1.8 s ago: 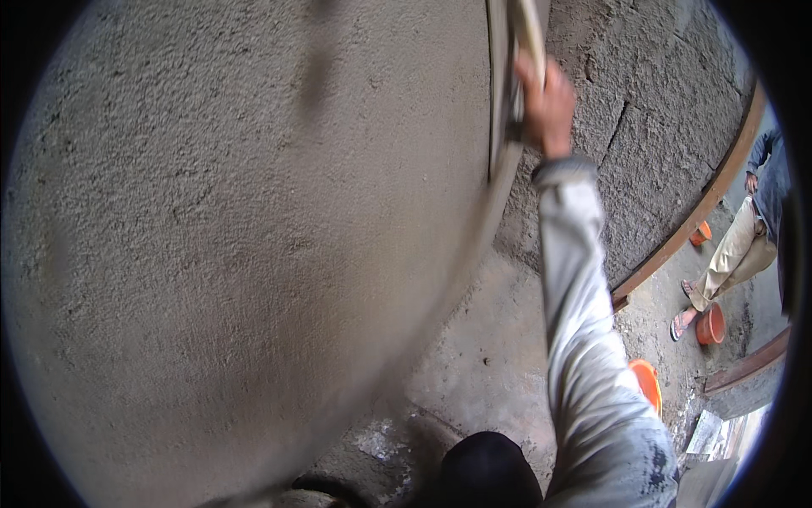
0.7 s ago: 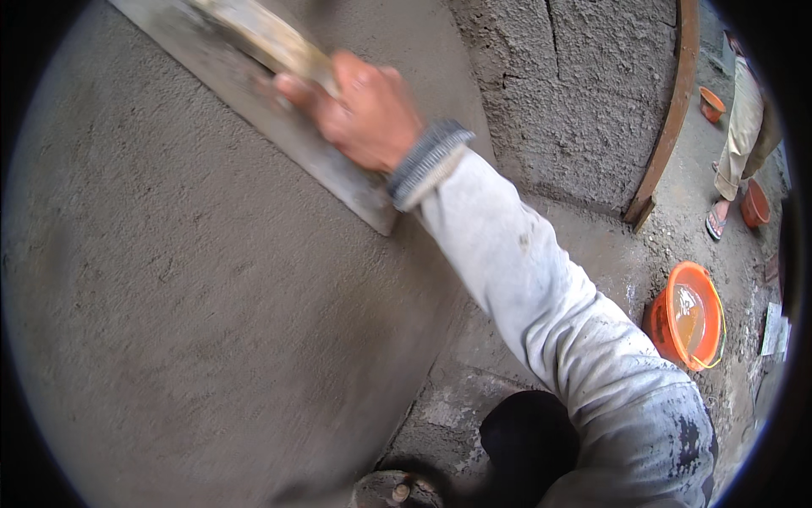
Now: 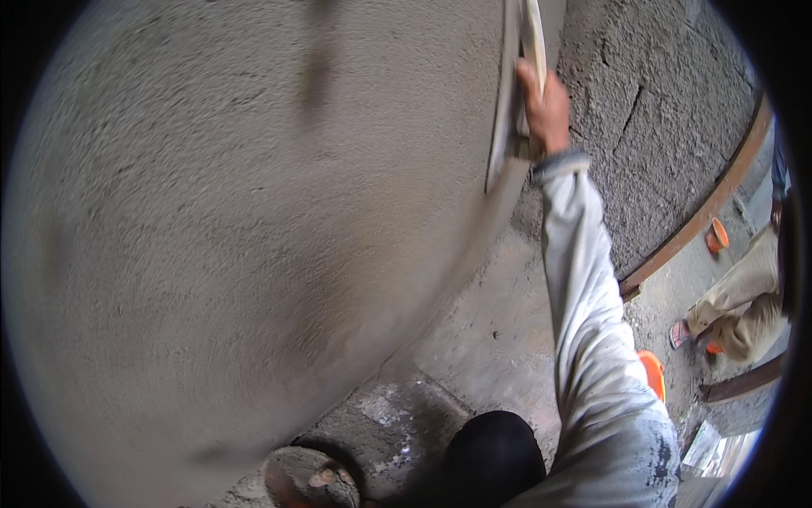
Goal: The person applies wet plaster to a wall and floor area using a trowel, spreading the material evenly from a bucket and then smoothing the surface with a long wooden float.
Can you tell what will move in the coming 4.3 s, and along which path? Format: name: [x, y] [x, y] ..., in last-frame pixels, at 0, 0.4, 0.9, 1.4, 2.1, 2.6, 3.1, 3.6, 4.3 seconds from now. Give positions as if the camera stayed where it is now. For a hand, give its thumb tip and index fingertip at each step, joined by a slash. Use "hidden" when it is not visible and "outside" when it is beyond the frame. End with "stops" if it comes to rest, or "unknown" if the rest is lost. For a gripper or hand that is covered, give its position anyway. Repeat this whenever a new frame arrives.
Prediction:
long float with wooden handle: [518, 66] [481, 96] [456, 202] [428, 247] [417, 200] [396, 180] [386, 275] [255, 336] [603, 236]
right hand: [522, 69]/[527, 84] [482, 124]/[491, 133] [443, 230]/[456, 238] [413, 271]/[435, 263] [412, 251]/[435, 240] [390, 219]/[403, 220] [389, 273]/[390, 280] [312, 365]/[319, 340] [589, 276]/[606, 271]

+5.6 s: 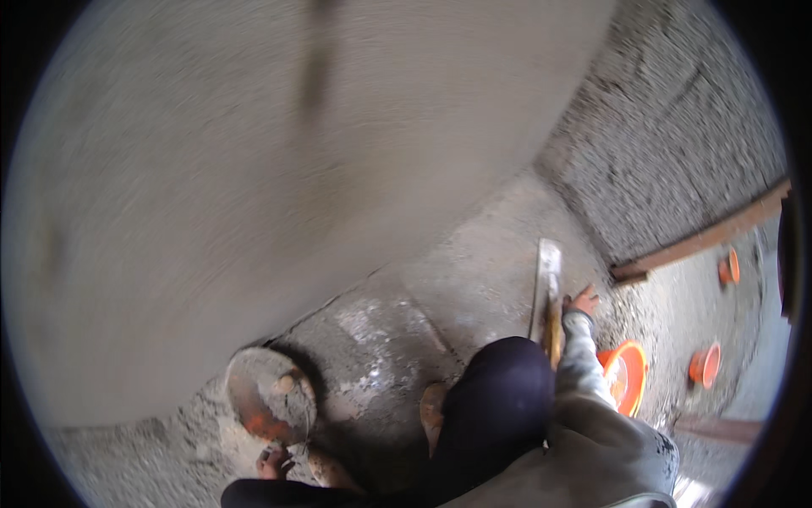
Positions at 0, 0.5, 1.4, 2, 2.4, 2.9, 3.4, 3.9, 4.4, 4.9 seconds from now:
pointed trowel: [283, 385] [276, 386] [427, 297] [364, 362] [366, 357] [352, 393] [280, 398] [225, 394] [283, 419] [222, 389]
plaster-coated mortar bucket: [270, 398] [267, 397] [217, 461] [223, 480] [229, 478] [231, 480] [208, 483] [213, 483] stops
left hand: [278, 450]/[280, 448] [291, 437]/[286, 430] [217, 495]/[213, 493] [231, 507]/[231, 507] [234, 504]/[237, 506] [238, 507]/outside outside [224, 507]/outside outside outside
right hand: [569, 296]/[598, 284] [290, 391]/[275, 376] [414, 344]/[430, 330] [355, 403]/[361, 393] [336, 399]/[351, 392] [347, 409]/[351, 398] [285, 410]/[288, 397] [231, 408]/[227, 392] [275, 420]/[272, 406] [215, 403]/[216, 387]

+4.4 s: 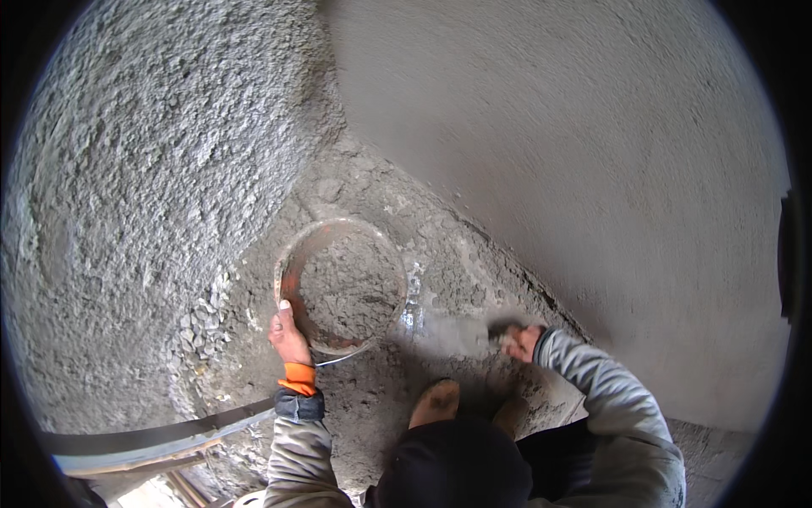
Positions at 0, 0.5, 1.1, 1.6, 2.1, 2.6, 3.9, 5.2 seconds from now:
pointed trowel: [472, 335] [442, 231] [412, 214] [390, 192] [391, 180] [438, 209] [508, 321] [572, 331]
plaster-coated mortar bucket: [341, 286] [339, 288] [344, 288] [352, 292] [351, 287] [351, 284] [290, 318] [269, 319]
left hand: [281, 304]/[294, 317] [286, 304]/[295, 325] [284, 305]/[293, 327] [294, 310]/[308, 327] [295, 309]/[307, 327] [317, 346]/[326, 360] [195, 332]/[211, 357] [197, 355]/[212, 360]
right hand: [504, 346]/[502, 329] [445, 238]/[458, 232] [447, 261]/[452, 242] [389, 193]/[402, 195] [421, 204]/[432, 196] [477, 255]/[482, 237] [472, 330]/[498, 326] [573, 351]/[577, 344]

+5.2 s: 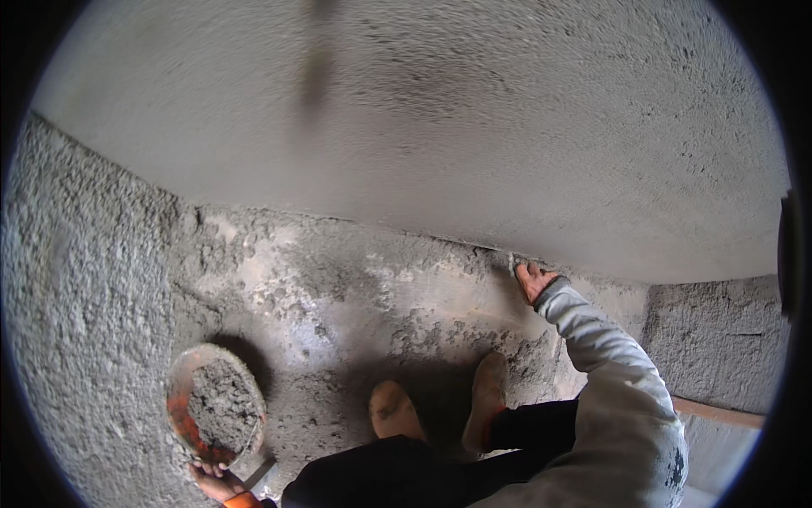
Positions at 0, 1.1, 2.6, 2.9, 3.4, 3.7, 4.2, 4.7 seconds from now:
long float with wooden handle: hidden hidden [609, 388] [611, 383] [613, 290] [603, 276] [611, 279] [625, 351]
pointed trowel: [511, 262] [597, 286] [518, 324] [507, 330] stops
left hand: [185, 465]/[197, 464] [182, 444]/[183, 437] [456, 323]/[453, 313] [515, 298]/[508, 281] [487, 268]/[485, 266] [381, 275]/[376, 281] [349, 285]/[348, 293] [303, 275]/[306, 273]
right hand: [523, 282]/[524, 272] [600, 301]/[600, 293] [537, 358]/[538, 341] [591, 382]/[599, 391] [595, 289]/[575, 291] [588, 272]/[571, 272] [603, 278]/[586, 278] [613, 354]/[613, 362]

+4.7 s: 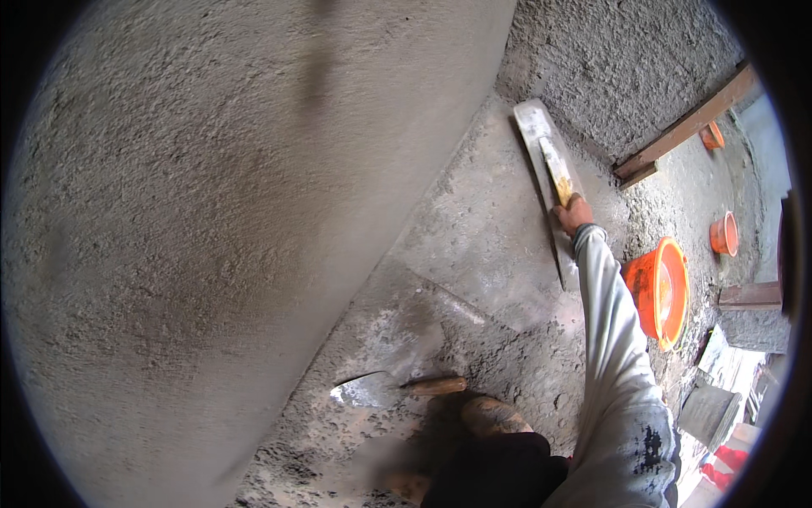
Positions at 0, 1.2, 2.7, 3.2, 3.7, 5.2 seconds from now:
long float with wooden handle: [556, 188] [498, 279] [408, 224] [437, 238] [280, 423] [248, 481]
right hand: [551, 203]/[563, 204] [530, 318]/[533, 297] [414, 221]/[405, 230] [472, 329]/[460, 310] [304, 402]/[299, 382] [268, 465]/[260, 453]

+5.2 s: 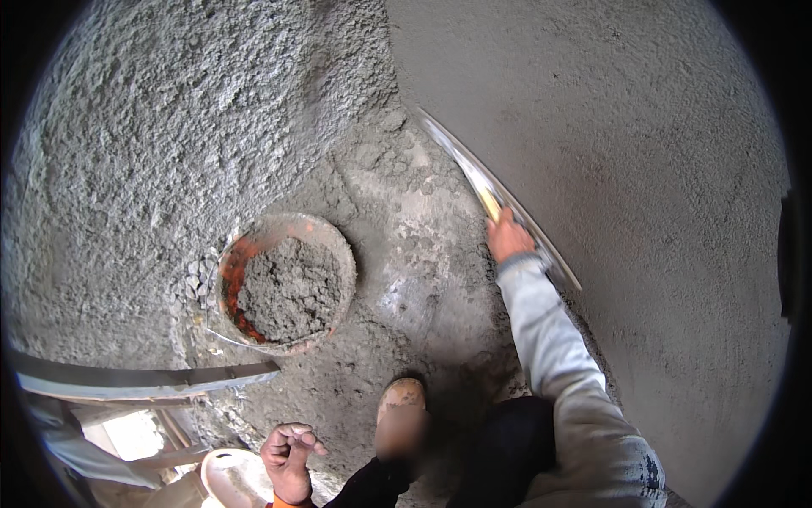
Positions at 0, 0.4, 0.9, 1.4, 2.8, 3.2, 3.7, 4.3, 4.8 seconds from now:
long float with wooden handle: [497, 199] [473, 169] [511, 215] [497, 196] [561, 307] [573, 331] [581, 448] [582, 488] [582, 488]
pointed trowel: [539, 403] [539, 403] [539, 403] [539, 403] [539, 403] [539, 403] [539, 403] [539, 403] [580, 455]
left hand: [306, 435]/[306, 434] [309, 434]/[308, 434] [291, 446]/[292, 444] [288, 451]/[286, 446] [319, 411]/[316, 406] [365, 370]/[361, 365] [419, 343]/[417, 338] [516, 327]/[514, 322] [474, 334]/[470, 326]
right hand: [496, 229]/[511, 224] [474, 199]/[488, 199] [505, 238]/[522, 230] [486, 215]/[501, 211] [552, 329]/[562, 328] [561, 348]/[570, 346] [573, 473]/[584, 467] [560, 462]/[561, 462] [539, 470]/[552, 470]

